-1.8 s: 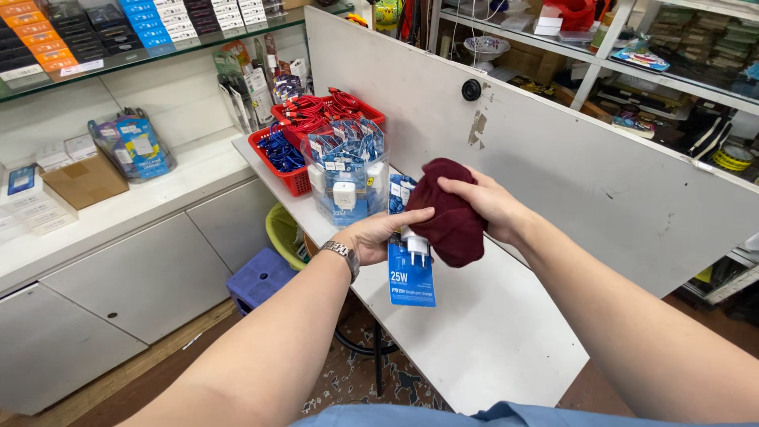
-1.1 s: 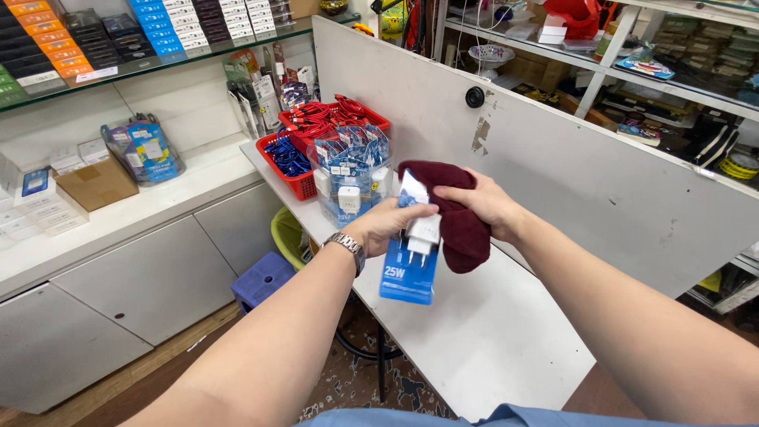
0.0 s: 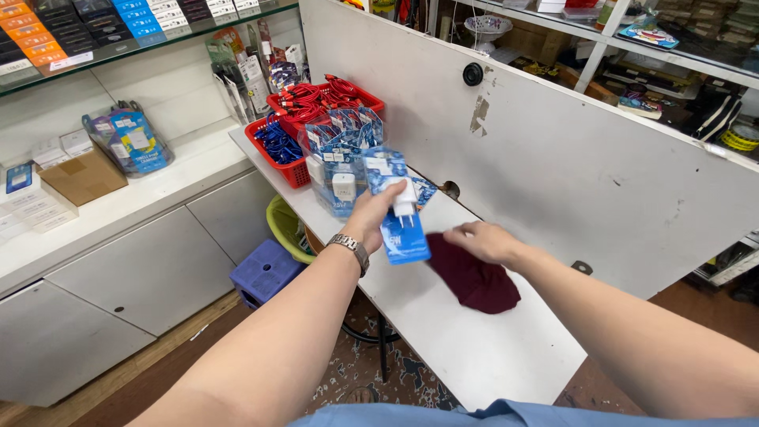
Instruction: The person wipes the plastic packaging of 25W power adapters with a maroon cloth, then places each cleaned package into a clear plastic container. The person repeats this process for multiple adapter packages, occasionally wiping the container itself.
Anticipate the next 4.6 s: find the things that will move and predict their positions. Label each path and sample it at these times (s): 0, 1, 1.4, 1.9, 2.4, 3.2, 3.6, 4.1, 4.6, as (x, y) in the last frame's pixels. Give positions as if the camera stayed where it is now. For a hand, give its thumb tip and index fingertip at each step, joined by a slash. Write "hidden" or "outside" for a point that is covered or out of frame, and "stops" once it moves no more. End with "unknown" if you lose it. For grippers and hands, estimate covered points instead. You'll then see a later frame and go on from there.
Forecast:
maroon cloth: (474, 275) (450, 247) stops
blue 25W adapter package: (396, 204) (377, 78) (360, 129) (358, 143) (361, 148) (363, 152) stops
blue 25W adapter package: (422, 192) (422, 192) (422, 192) (422, 192) (422, 192) (422, 192) (422, 192) (407, 205) (417, 199)
left hand: (403, 183)/(401, 184) (353, 162)/(352, 159) (343, 155)/(347, 151) (343, 157)/(346, 153) (347, 156)/(351, 151) (344, 155)/(349, 150) (366, 133)/(366, 133) (405, 223)/(395, 207) (410, 193)/(409, 207)
right hand: (443, 235)/(455, 225) (409, 53)/(405, 46) (380, 105)/(381, 102) (372, 127)/(362, 114) (375, 127)/(361, 119) (375, 147)/(363, 137) (414, 119)/(414, 123) (434, 215)/(431, 222) (433, 208)/(428, 208)

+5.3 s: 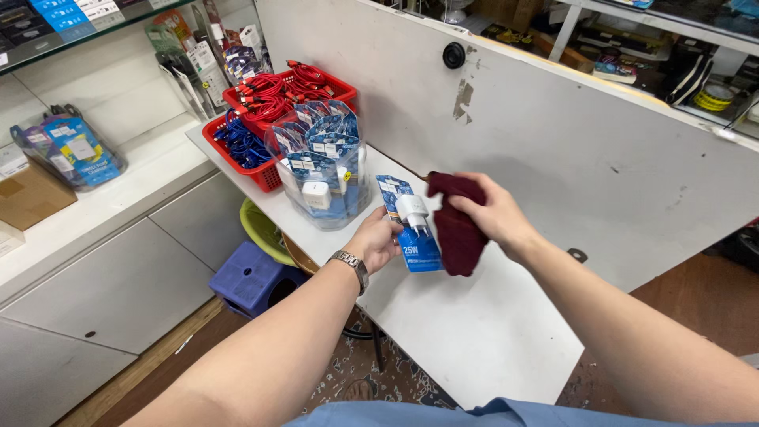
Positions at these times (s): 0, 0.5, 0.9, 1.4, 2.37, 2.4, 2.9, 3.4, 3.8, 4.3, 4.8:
maroon cloth: (458, 223) (491, 235) (442, 218) (450, 194) (452, 267) (451, 265) (445, 271) stops
blue 25W adapter package: (410, 222) (414, 207) (413, 245) (426, 258) (389, 214) (388, 213) (350, 199) (324, 101) (289, 105) (282, 99) (281, 59)
left hand: (401, 227)/(402, 205) (397, 220)/(403, 193) (431, 242)/(428, 211) (442, 248)/(442, 218) (400, 186)/(321, 150) (400, 188)/(317, 150) (340, 164)/(309, 178) (272, 153)/(282, 138) (285, 161)/(289, 154) (285, 154)/(288, 147) (262, 145)/(271, 137)
right hand: (458, 206)/(456, 183) (492, 207)/(491, 194) (434, 202)/(432, 179) (454, 167)/(444, 160) (437, 238)/(425, 246) (440, 236)/(428, 242) (396, 213)/(386, 207) (354, 85)/(359, 72) (305, 88)/(308, 75) (301, 79)/(298, 74) (305, 36)/(304, 23)

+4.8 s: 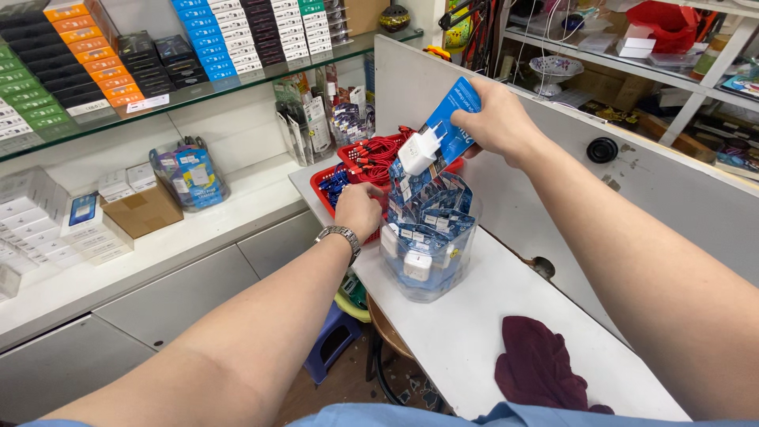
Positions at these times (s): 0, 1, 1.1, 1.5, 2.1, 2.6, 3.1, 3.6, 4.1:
blue 25W adapter package: (434, 142) (409, 164) (402, 157) (428, 127) (389, 198) (387, 212) (385, 207) (378, 223) (385, 206)
clear plastic container of adapters: (428, 243) (428, 243) (428, 243) (428, 243) (427, 253) (428, 250) (434, 250) (432, 292) (420, 289)
left hand: (372, 203)/(381, 195) (412, 210)/(384, 161) (400, 199)/(386, 165) (382, 181)/(365, 163) (390, 225)/(396, 220) (390, 222)/(390, 200) (413, 240)/(396, 228) (371, 251)/(371, 250) (375, 248)/(350, 240)
right hand: (453, 118)/(453, 105) (422, 134)/(424, 113) (419, 113)/(416, 118) (452, 100)/(453, 99) (394, 178)/(401, 175) (380, 200)/(396, 194) (479, 223)/(480, 211) (458, 265)/(455, 258) (479, 221)/(485, 225)

